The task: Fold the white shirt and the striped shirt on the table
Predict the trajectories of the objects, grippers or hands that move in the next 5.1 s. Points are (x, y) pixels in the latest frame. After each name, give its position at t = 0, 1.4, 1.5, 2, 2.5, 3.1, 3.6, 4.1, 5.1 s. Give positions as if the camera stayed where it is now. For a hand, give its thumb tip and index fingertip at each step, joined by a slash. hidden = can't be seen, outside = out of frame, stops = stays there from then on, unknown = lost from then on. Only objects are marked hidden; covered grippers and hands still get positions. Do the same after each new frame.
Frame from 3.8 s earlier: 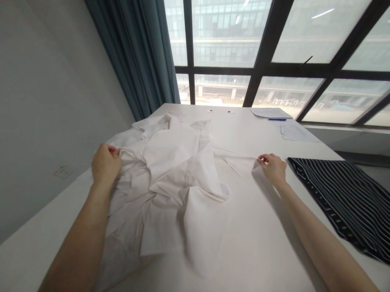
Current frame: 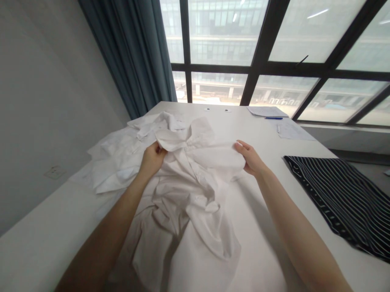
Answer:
white button-up shirt: (192, 199) (200, 201) (200, 201) (207, 202) (212, 197) (214, 205) (214, 207) (215, 212) (215, 213)
left hand: (167, 148)/(167, 147) (177, 141)/(176, 139) (176, 142)/(177, 140) (170, 149)/(170, 146) (165, 148)/(165, 143) (195, 194)/(203, 182) (187, 182)/(193, 184) (188, 182)/(195, 178) (191, 185)/(199, 184)
right hand: (234, 145)/(235, 150) (254, 175)/(245, 166) (250, 176)/(246, 173) (269, 158)/(269, 158) (289, 161)/(291, 163) (278, 190)/(277, 188) (290, 180)/(287, 179) (338, 178)/(329, 174) unknown

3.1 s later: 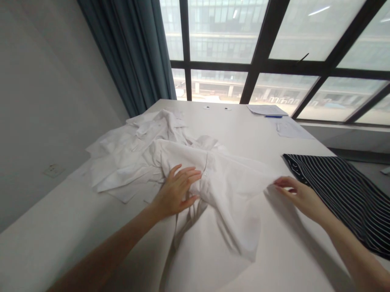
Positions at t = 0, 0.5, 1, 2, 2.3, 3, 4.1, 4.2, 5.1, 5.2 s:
left hand: (195, 191)/(202, 179) (187, 180)/(192, 181) (188, 179)/(194, 176) (190, 183)/(198, 182) (195, 184)/(198, 184) (193, 151)/(190, 150) (210, 149)/(208, 144) (211, 144)/(208, 144) (213, 150)/(215, 151) (211, 152)/(212, 154)
right hand: (276, 187)/(276, 185) (288, 177)/(285, 177) (335, 175)/(327, 171) unknown

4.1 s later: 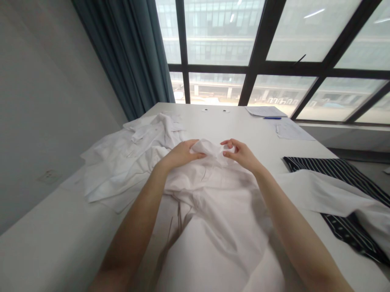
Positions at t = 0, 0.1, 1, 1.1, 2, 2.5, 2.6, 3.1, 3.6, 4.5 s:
left hand: (207, 155)/(205, 148) (208, 150)/(206, 149) (210, 155)/(212, 157) (209, 157)/(210, 160) (199, 134)/(191, 148) (204, 150)/(197, 152) (204, 149)/(197, 153) (207, 143)/(194, 156) (198, 134)/(191, 148) (203, 145)/(199, 150)
right hand: (223, 153)/(231, 151) (225, 150)/(234, 149) (219, 152)/(222, 155) (221, 151)/(222, 152) (227, 148)/(229, 149) (233, 139)/(231, 140) (228, 143)/(229, 132) (214, 154)/(221, 157) (220, 158)/(223, 141) (231, 142)/(238, 152)

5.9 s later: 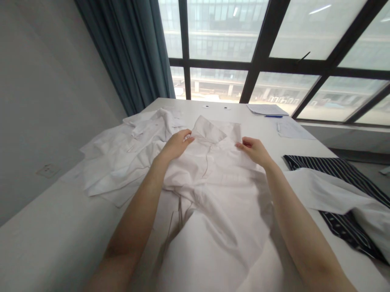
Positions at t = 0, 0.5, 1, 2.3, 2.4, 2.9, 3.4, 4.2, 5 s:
white button-up shirt: (216, 204) (216, 193) (216, 198) (219, 183) (218, 174) (219, 173) (219, 172) (220, 174) (217, 203)
left hand: (194, 138)/(194, 138) (201, 120)/(204, 112) (207, 146)/(207, 143) (186, 158)/(192, 156) (188, 153)/(190, 151) (198, 176)/(200, 173) (209, 199)/(209, 196) (206, 197)/(210, 199) (168, 226)/(168, 238)
right hand: (236, 144)/(247, 149) (239, 127)/(238, 125) (223, 147)/(221, 143) (249, 203)/(237, 204) (254, 191)/(242, 192) (246, 204)/(236, 195) (263, 199)/(246, 190) (274, 173)/(273, 169) (278, 259)/(267, 250)

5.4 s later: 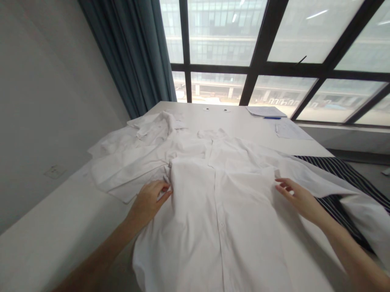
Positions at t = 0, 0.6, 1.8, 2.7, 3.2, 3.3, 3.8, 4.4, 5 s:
left hand: (171, 190)/(169, 191) (156, 182)/(157, 186) (149, 193)/(144, 176) (149, 181)/(152, 167) (183, 187)/(187, 171) (181, 184)/(186, 171) (163, 149)/(157, 145) (158, 150)/(159, 144) (151, 124)/(150, 121)
right hand: (276, 185)/(276, 184) (289, 180)/(276, 184) (294, 201)/(290, 196) (295, 203)/(293, 200) (260, 188)/(258, 174) (262, 186)/(262, 174) (240, 182)/(234, 173) (238, 187)/(232, 175) (237, 187)/(233, 175)

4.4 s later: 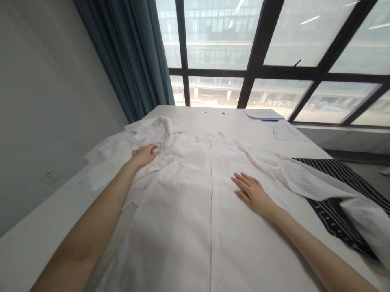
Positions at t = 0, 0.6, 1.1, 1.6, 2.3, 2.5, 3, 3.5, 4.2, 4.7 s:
white button-up shirt: (213, 204) (212, 203) (212, 201) stops
left hand: (156, 155)/(157, 149) (149, 129)/(148, 126) (170, 128)/(168, 130) (170, 124)/(176, 124) (193, 146)/(193, 143) (191, 142)/(191, 142) (191, 141)/(194, 138) (205, 150)/(202, 143) (218, 160)/(215, 150) (204, 161)/(201, 151)
right hand: (237, 191)/(231, 180) (236, 191)/(231, 179) (258, 150)/(255, 148) (260, 148)/(260, 149) (234, 154)/(234, 148) (238, 149)/(240, 145) (239, 147)/(240, 142) (235, 147)/(238, 142) (219, 161)/(219, 153) (248, 159)/(246, 153)

